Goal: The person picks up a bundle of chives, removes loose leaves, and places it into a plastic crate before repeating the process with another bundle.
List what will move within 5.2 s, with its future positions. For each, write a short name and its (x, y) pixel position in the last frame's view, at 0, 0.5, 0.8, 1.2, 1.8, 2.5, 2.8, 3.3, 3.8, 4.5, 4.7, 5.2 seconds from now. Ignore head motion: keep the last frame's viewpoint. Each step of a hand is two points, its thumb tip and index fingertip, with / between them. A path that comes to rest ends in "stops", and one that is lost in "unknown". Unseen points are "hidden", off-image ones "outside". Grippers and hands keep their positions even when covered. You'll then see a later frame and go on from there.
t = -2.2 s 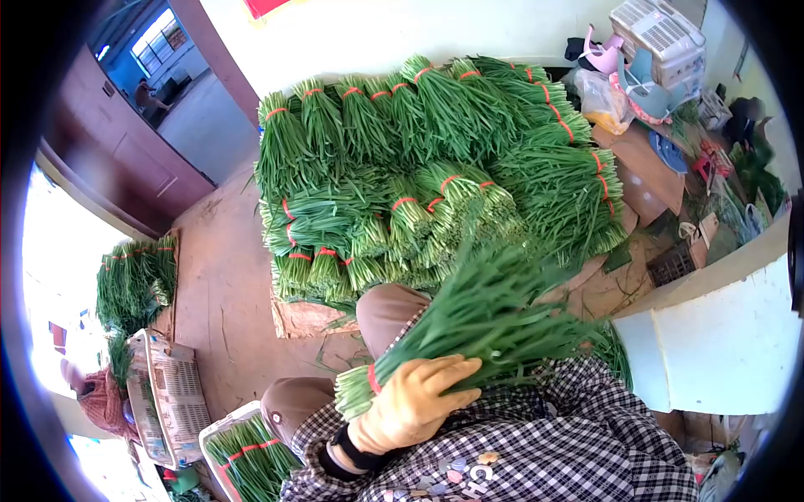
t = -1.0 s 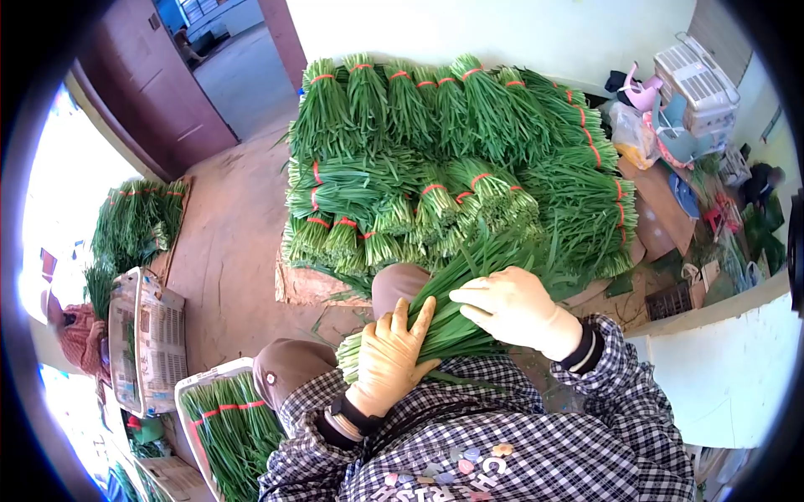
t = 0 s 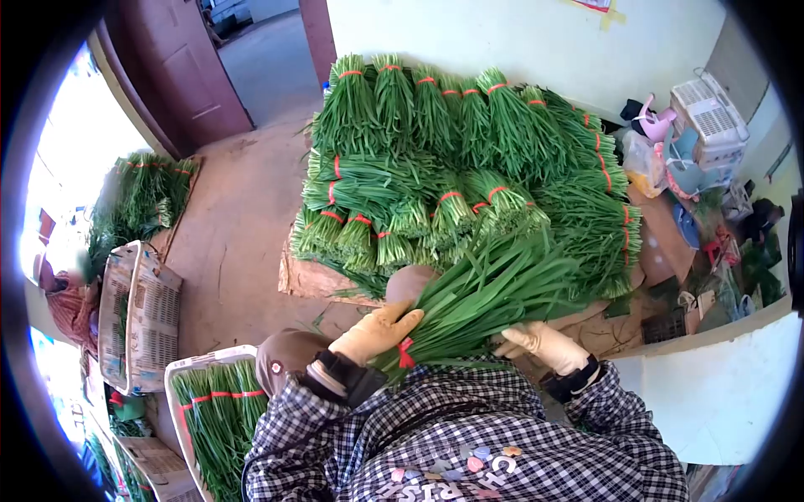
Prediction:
chive bundle with red band: (467, 305) (427, 276) (429, 275) (431, 277) (461, 271) (455, 264) (456, 267) (464, 266) (458, 264) (466, 266) (471, 273) (439, 321)
left hand: (419, 314)/(409, 293) (405, 294)/(394, 288) (408, 293)/(399, 286) (407, 296)/(393, 289) (449, 299)/(423, 263) (416, 261)/(420, 251) (418, 262)/(421, 253) (438, 265)/(439, 256) (439, 269)/(439, 258) (446, 271)/(446, 260) (446, 274)/(444, 262) (437, 270)/(433, 262)
right hand: (501, 331)/(495, 336) (487, 278)/(490, 272) (441, 285)/(429, 253) (445, 404)/(437, 405) (482, 265)/(471, 254) (518, 294)/(491, 284) (522, 290)/(490, 284) (555, 260)/(558, 249) (511, 248)/(518, 254) (538, 206)/(537, 193) (493, 159)/(497, 174) (423, 146)/(418, 146)

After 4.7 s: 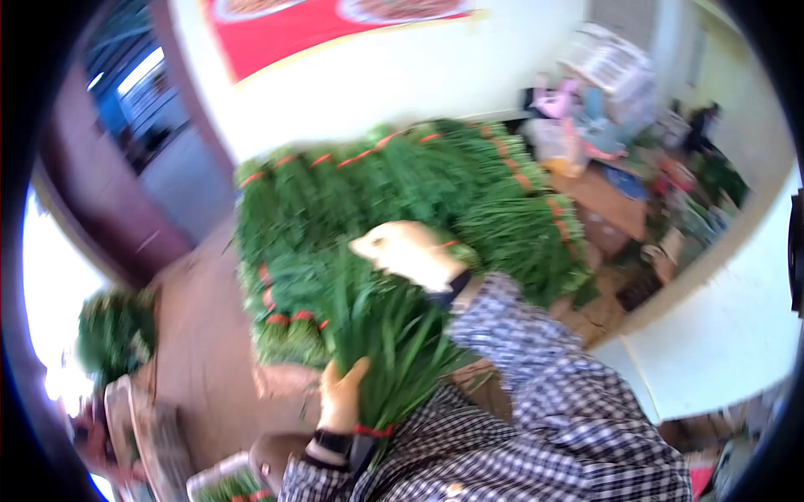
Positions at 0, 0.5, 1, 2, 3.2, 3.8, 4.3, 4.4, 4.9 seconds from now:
chive bundle with red band: (387, 349) (398, 392) (335, 396) outside outside outside outside outside outside
left hand: (363, 358)/(360, 346) (354, 357)/(351, 349) (353, 387)/(324, 367) outside outside outside outside outside outside
right hand: (359, 245)/(372, 253) (313, 243)/(311, 243) (418, 282)/(409, 262) (279, 475)/(276, 459) (295, 461)/(288, 452) outside outside stops

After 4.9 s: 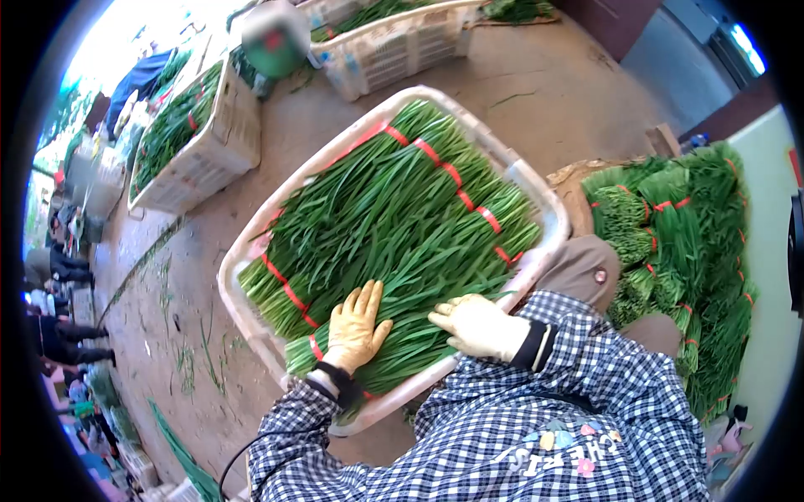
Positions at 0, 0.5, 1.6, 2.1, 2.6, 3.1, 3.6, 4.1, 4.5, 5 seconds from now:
chive bundle with red band: (408, 329) (440, 328) (465, 338) stops
chive bundle with red band: hidden (735, 322) (701, 334) (739, 364) (716, 305) (723, 280) (736, 292) (720, 293) (738, 324) (729, 389)
left hand: (390, 320)/(377, 280) (397, 299)/(381, 261) (635, 324)/(653, 303) (670, 338)/(674, 322) (683, 308)/(684, 303) (679, 306)/(679, 279) (688, 317)/(692, 277) (675, 285)/(674, 275) (696, 310)/(698, 289) (654, 371)/(692, 356)
right hand: (453, 340)/(436, 316) (664, 289)/(671, 264) (685, 345)/(698, 347) (715, 408)/(702, 392) (700, 370)/(694, 334) (715, 302)/(712, 289) (718, 301)/(716, 279) (707, 296)/(708, 283) (711, 335)/(713, 326) (697, 379)/(692, 367)

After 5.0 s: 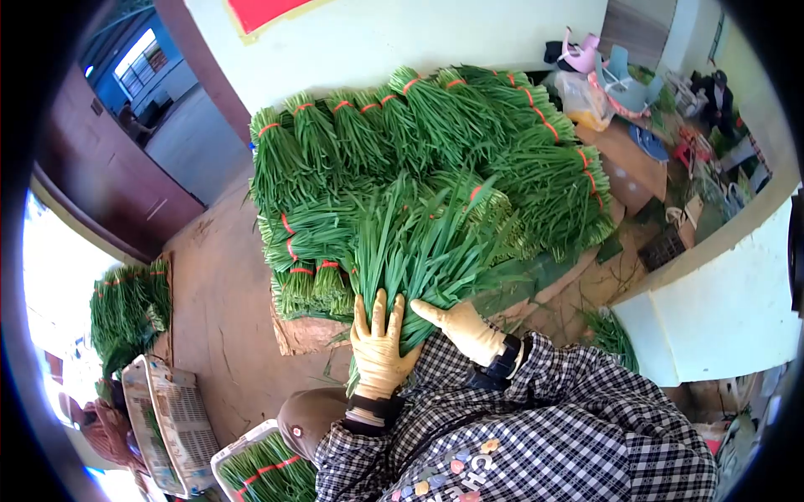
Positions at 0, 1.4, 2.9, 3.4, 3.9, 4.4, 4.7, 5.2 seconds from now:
chive bundle with red band: (404, 276) (403, 278) (386, 297) (308, 358) outside outside outside outside
left hand: (417, 342)/(397, 292) (400, 337)/(394, 289) (364, 325)/(317, 299) (328, 404)/(295, 377) outside outside outside outside
right hand: (414, 301)/(415, 285) (517, 268)/(497, 288) (445, 282)/(455, 274) (415, 301)/(394, 278) (352, 338)/(340, 324) (325, 380)/(320, 366) (321, 384)/(321, 371) (352, 331)/(345, 322)

